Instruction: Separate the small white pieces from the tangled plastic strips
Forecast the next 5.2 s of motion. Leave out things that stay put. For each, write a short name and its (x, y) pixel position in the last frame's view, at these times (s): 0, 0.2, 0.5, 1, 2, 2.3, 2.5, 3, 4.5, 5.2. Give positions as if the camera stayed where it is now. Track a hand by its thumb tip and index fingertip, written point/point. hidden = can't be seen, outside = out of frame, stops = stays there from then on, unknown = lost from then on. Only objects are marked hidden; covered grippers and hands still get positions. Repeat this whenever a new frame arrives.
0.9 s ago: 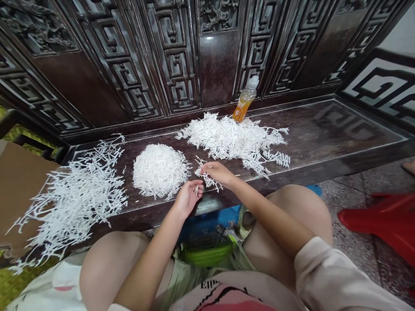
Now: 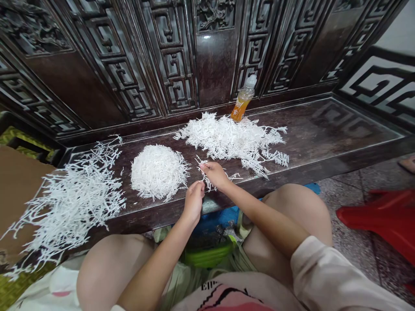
tangled white plastic strip: (207, 180) (227, 163) (206, 180) (206, 183) (209, 184) stops
left hand: (201, 183)/(201, 189) (203, 194)/(201, 202) (197, 183)/(200, 183) (201, 184)/(203, 189) (207, 186)/(208, 189) (208, 186)/(208, 192) (207, 187)/(206, 194) (200, 189)/(202, 196) (206, 185)/(209, 191) (206, 190)/(205, 196)
right hand: (199, 164)/(204, 174) (219, 146)/(219, 156) (197, 166)/(199, 174) (198, 166)/(201, 175) (198, 165)/(201, 173) (197, 167)/(199, 176) (195, 169)/(199, 178) (197, 166)/(201, 176) (196, 168)/(200, 176) (196, 171)/(199, 180)

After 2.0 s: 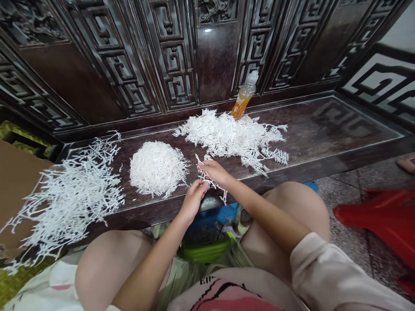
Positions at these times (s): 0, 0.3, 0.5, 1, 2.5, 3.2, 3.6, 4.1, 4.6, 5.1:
tangled white plastic strip: (209, 181) (208, 183) (209, 185) (206, 182) (209, 183) (209, 183) (208, 184) (204, 177) (215, 166) (205, 174)
left hand: (207, 183)/(208, 186) (208, 183)/(208, 189) (207, 184)/(206, 191) (200, 186)/(202, 193) (206, 182)/(209, 188) (206, 187)/(205, 193) (204, 188)/(205, 192) (200, 187)/(201, 195) (161, 166)/(163, 164) (182, 169)/(184, 169)
right hand: (198, 162)/(201, 171) (197, 164)/(199, 174) (195, 166)/(199, 176) (197, 163)/(201, 173) (196, 165)/(199, 174) (196, 168)/(199, 177) (196, 170)/(198, 178) (201, 164)/(199, 171) (211, 153)/(210, 160) (201, 163)/(199, 168)

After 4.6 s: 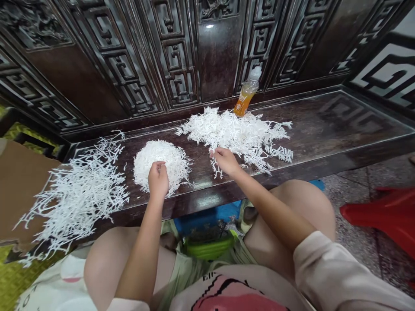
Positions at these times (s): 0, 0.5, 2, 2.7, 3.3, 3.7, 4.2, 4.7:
tangled white plastic strip: (217, 165) (207, 173) (198, 172) (201, 170) (199, 166) (199, 166) (200, 174) (206, 170)
left hand: (163, 165)/(166, 163) (184, 168)/(186, 168) (191, 172)/(194, 171) (204, 180)/(198, 172) (196, 178)/(196, 178) (193, 177)/(193, 185) (196, 176)/(197, 186) (203, 175)/(201, 187)
right hand: (212, 151)/(212, 158) (203, 162)/(201, 167) (199, 171)/(199, 172) (199, 171)/(202, 172) (199, 172)/(200, 174) (197, 172)/(200, 175) (194, 172)/(198, 176) (203, 160)/(204, 167)

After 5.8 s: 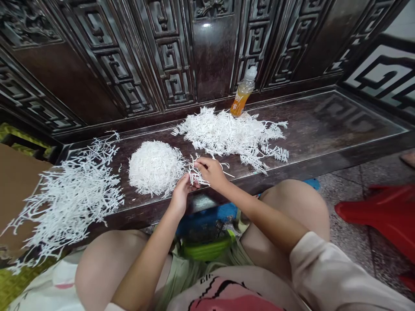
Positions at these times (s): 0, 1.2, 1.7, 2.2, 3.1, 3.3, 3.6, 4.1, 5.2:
tangled white plastic strip: (198, 175) (199, 176) (199, 173) (199, 170) (198, 176) (199, 175) (199, 174) (215, 159) (199, 176)
left hand: (190, 173)/(196, 177) (191, 175)/(193, 181) (190, 178)/(191, 184) (185, 178)/(187, 179) (192, 180)/(192, 185) (192, 179)/(193, 184) (191, 178)/(192, 185) (199, 190)/(197, 200) (193, 181)/(193, 187)
right hand: (195, 163)/(195, 170) (196, 168)/(194, 172) (196, 164)/(193, 169) (198, 159)/(199, 163) (193, 167)/(196, 169) (194, 165)/(196, 167) (197, 164)/(197, 167) (214, 153)/(213, 157) (195, 166)/(198, 171)

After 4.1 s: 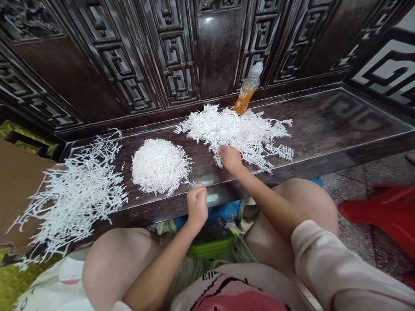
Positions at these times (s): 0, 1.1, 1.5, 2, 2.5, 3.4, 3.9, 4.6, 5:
tangled white plastic strip: (219, 157) (203, 175) (225, 154) (204, 170) (203, 172) (205, 171) (204, 171) (219, 157) (205, 173)
left hand: (204, 189)/(202, 199) (198, 179)/(198, 186) (205, 195)/(202, 203) (202, 178)/(203, 184) (199, 180)/(201, 187) (199, 181)/(203, 182) (204, 182)/(206, 187) (205, 191)/(203, 196) (200, 182)/(205, 184)
right hand: (218, 152)/(217, 156) (200, 165)/(202, 170) (219, 145)/(218, 150) (201, 163)/(202, 168) (201, 162)/(203, 168) (202, 163)/(203, 166) (202, 165)/(204, 168) (220, 150)/(219, 154) (201, 165)/(201, 170)

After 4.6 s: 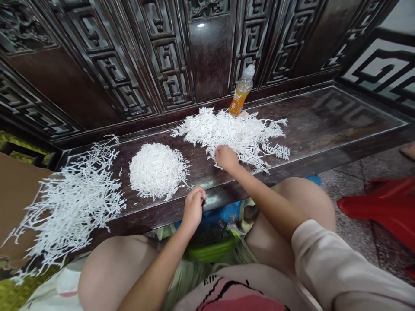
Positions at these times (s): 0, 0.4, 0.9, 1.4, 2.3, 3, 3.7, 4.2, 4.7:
tangled white plastic strip: (217, 159) (203, 175) (201, 173) (201, 172) (201, 171) (201, 170) (202, 170) (203, 171) (216, 170)
left hand: (202, 194)/(201, 199) (198, 185)/(203, 187) (207, 187)/(207, 192) (208, 187)/(208, 191) (202, 181)/(203, 187) (189, 180)/(190, 183) (204, 181)/(203, 189) (201, 183)/(203, 191) (148, 170)/(149, 166)
right hand: (217, 152)/(217, 156) (198, 168)/(199, 173) (197, 169)/(198, 172) (198, 166)/(199, 171) (199, 166)/(200, 171) (198, 166)/(199, 170) (200, 166)/(201, 169) (203, 164)/(203, 170) (209, 155)/(211, 160)

